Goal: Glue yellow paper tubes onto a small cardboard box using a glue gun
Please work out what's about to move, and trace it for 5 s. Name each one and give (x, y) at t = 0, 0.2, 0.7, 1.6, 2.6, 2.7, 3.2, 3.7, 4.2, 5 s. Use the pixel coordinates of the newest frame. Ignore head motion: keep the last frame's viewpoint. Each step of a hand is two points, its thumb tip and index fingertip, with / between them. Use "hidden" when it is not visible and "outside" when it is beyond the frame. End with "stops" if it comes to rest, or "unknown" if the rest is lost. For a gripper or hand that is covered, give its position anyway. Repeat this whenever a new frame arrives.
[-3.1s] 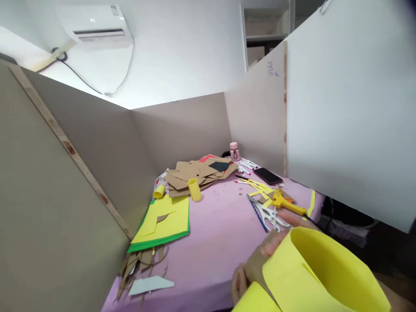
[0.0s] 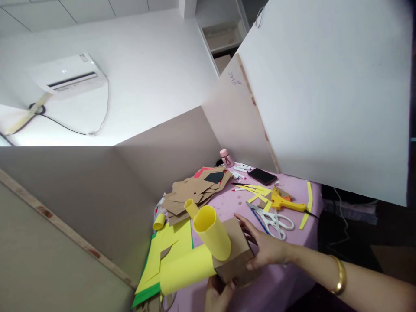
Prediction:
cardboard box with yellow tubes attached: (230, 251) (228, 249) (226, 253) (236, 263) (227, 205) (228, 205) (232, 217) (237, 230) (242, 224) (246, 224)
loose yellow paper tube: (191, 208) (191, 208) (191, 208) (191, 208) (195, 218) (196, 222) (207, 254) (213, 268) (212, 261) (210, 264)
right hand: (252, 280)/(235, 216) (248, 274)/(231, 216) (247, 274)/(228, 217) (262, 274)/(240, 215) (238, 211)/(244, 186) (238, 210)/(245, 187) (245, 225)/(246, 193) (254, 241)/(246, 199) (256, 233)/(249, 193) (261, 236)/(252, 195)

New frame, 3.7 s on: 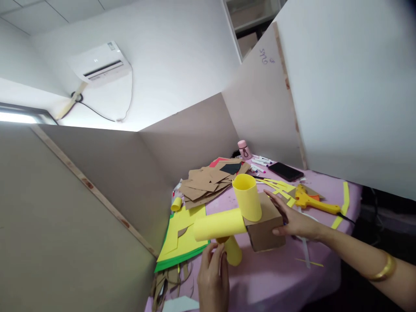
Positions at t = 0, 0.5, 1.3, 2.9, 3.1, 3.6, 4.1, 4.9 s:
cardboard box with yellow tubes attached: (259, 220) (264, 215) (267, 216) (268, 220) stops
loose yellow paper tube: (231, 251) (232, 244) (231, 246) (255, 222) stops
yellow hot glue gun: (311, 202) (311, 202) (311, 202) (307, 190) (313, 180) (316, 175) (342, 169) (317, 195)
left hand: (221, 256)/(224, 245) (223, 247)/(223, 241) (219, 249)/(218, 238) (234, 232)/(228, 217) (252, 203)/(236, 180) (302, 200)/(306, 186) (293, 180)/(289, 162) (265, 178)/(263, 184)
right hand: (275, 233)/(266, 191) (278, 226)/(271, 185) (284, 230)/(273, 187) (313, 197)/(306, 190) (316, 188)/(310, 181) (317, 180)/(312, 181) (339, 167)/(329, 174) (323, 193)/(320, 209)

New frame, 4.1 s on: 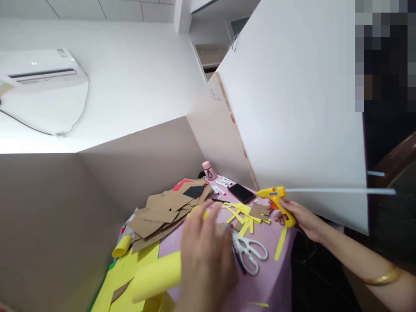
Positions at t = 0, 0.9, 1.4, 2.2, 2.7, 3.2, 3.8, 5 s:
yellow hot glue gun: (277, 200) (253, 236) (252, 240) (263, 214) (247, 247) (231, 255) (232, 256) (243, 243)
left hand: (226, 227)/(223, 207) (207, 220)/(206, 228) (206, 221)/(206, 228) (199, 240)/(184, 209) (205, 233)/(206, 234) (205, 235)/(201, 245) (204, 234)/(195, 250) (202, 234)/(204, 235)
right hand: (274, 199)/(270, 204) (254, 238)/(255, 254) (252, 242)/(252, 258) (267, 218)/(262, 227) (253, 256)/(253, 272) (232, 264)/(243, 277) (233, 270)/(245, 277) (248, 252)/(260, 261)

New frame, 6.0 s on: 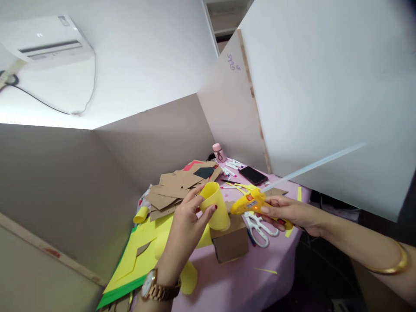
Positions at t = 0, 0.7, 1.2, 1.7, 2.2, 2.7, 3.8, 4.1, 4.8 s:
yellow hot glue gun: (254, 203) (254, 203) (250, 203) (253, 206) (255, 202) (270, 223) (278, 232) (272, 224) (269, 224)
left hand: (214, 205)/(215, 206) (213, 204)/(211, 210) (214, 205)/(211, 209) (213, 205)/(209, 212) (212, 205)/(210, 211) (212, 205)/(209, 213) (212, 206)/(211, 204) (213, 208)/(206, 186) (222, 223)/(190, 189)
right hand: (258, 210)/(261, 218) (259, 210)/(262, 216) (257, 211)/(260, 215) (259, 214)/(265, 220) (260, 207)/(262, 214) (274, 248)/(266, 233) (285, 267)/(269, 227) (277, 254)/(266, 219) (273, 245)/(266, 221)

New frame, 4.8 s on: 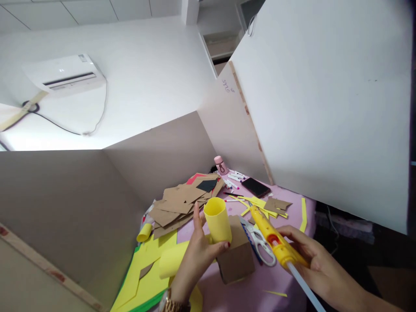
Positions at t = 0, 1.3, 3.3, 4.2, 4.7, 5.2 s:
yellow hot glue gun: (274, 239) (273, 241) (271, 218) (268, 222) (267, 221) (268, 232)
left hand: (227, 239)/(195, 204) (228, 242)/(222, 219) (283, 256)/(289, 284) unknown
right hand: (278, 262)/(270, 237) (277, 264)/(271, 238) (276, 230)/(274, 209) (273, 232)/(271, 209) (275, 233)/(271, 208) (277, 242)/(273, 214)

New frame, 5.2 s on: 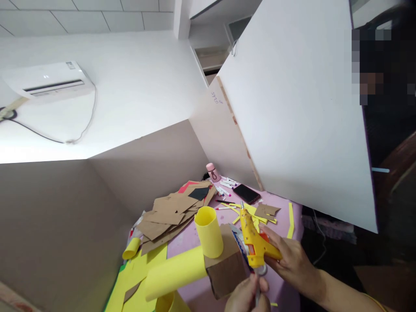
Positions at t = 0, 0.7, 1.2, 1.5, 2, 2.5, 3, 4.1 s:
yellow hot glue gun: (255, 241) (253, 239) (262, 216) (271, 215) (268, 220) (273, 222) stops
right hand: (265, 251)/(261, 222) (258, 251)/(256, 222) (264, 227)/(264, 207) (281, 221)/(270, 206) (269, 220)/(263, 206) (234, 279)/(227, 216) (235, 279)/(226, 217) (232, 268)/(231, 210)

